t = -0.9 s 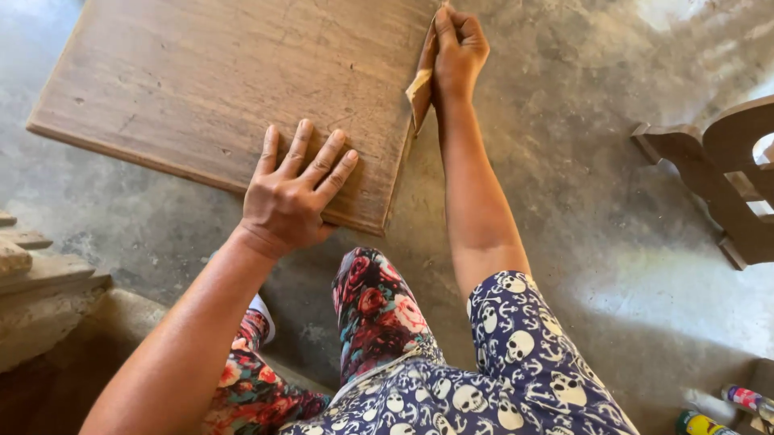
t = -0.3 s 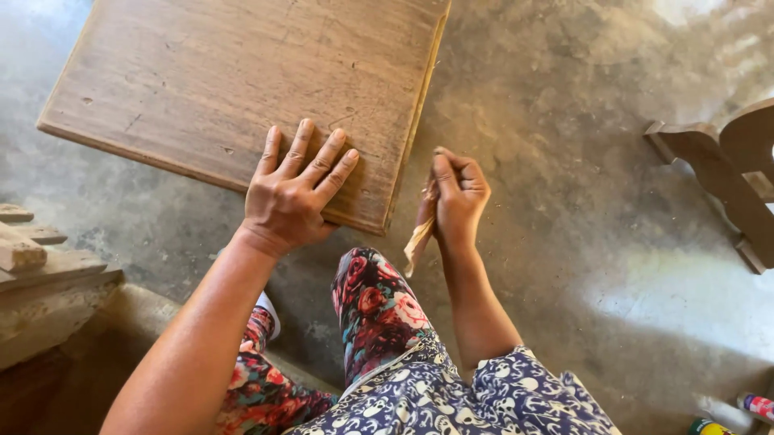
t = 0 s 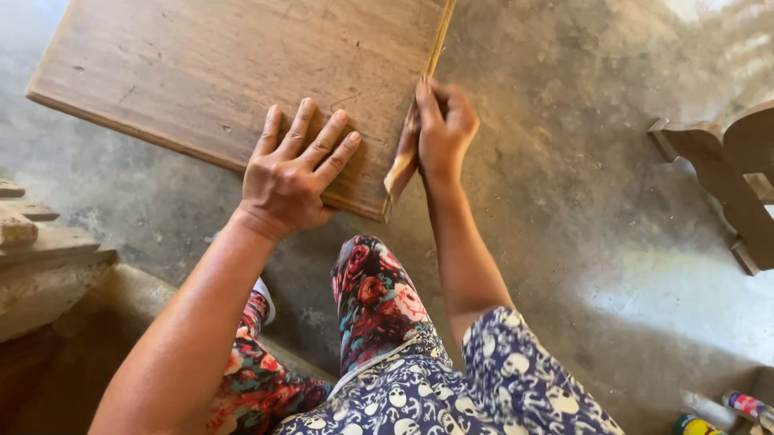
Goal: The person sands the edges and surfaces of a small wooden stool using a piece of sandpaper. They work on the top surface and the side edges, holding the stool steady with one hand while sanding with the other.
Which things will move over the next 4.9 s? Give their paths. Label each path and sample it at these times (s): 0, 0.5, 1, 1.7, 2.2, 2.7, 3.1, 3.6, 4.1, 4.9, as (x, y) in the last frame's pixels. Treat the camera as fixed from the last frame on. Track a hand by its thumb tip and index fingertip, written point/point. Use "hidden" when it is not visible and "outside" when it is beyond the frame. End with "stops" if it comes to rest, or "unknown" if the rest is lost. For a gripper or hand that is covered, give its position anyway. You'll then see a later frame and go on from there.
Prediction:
folded brown sandpaper: (403, 157) (383, 243) (390, 195) (394, 182) (422, 97) (430, 64) (430, 70) (431, 52) (426, 77) (418, 109)
right hand: (421, 96)/(421, 102) (408, 165)/(407, 174) (404, 144)/(405, 150) (414, 122)/(411, 132) (452, 21)/(449, 37) outside/(453, 4) outside/(455, 6) outside/(456, 3) (449, 0)/(449, 25) (439, 33)/(441, 55)

